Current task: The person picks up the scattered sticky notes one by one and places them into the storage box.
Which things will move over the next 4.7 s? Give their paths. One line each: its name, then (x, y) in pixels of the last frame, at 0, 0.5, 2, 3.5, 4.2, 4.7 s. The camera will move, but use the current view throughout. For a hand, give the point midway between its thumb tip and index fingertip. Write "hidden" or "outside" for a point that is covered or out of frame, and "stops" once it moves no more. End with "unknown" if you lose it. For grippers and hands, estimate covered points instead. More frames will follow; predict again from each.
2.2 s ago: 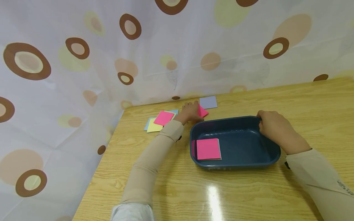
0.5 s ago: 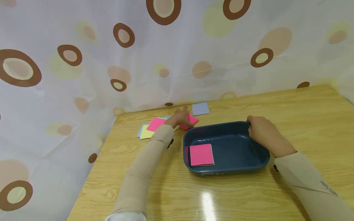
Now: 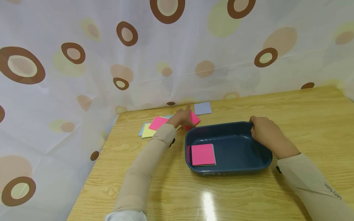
pink sticky note pad: (193, 120) (191, 113) (206, 152) (208, 155) (202, 154) (202, 154)
left hand: (196, 115) (195, 110) (209, 149) (217, 149) (201, 105) (206, 109)

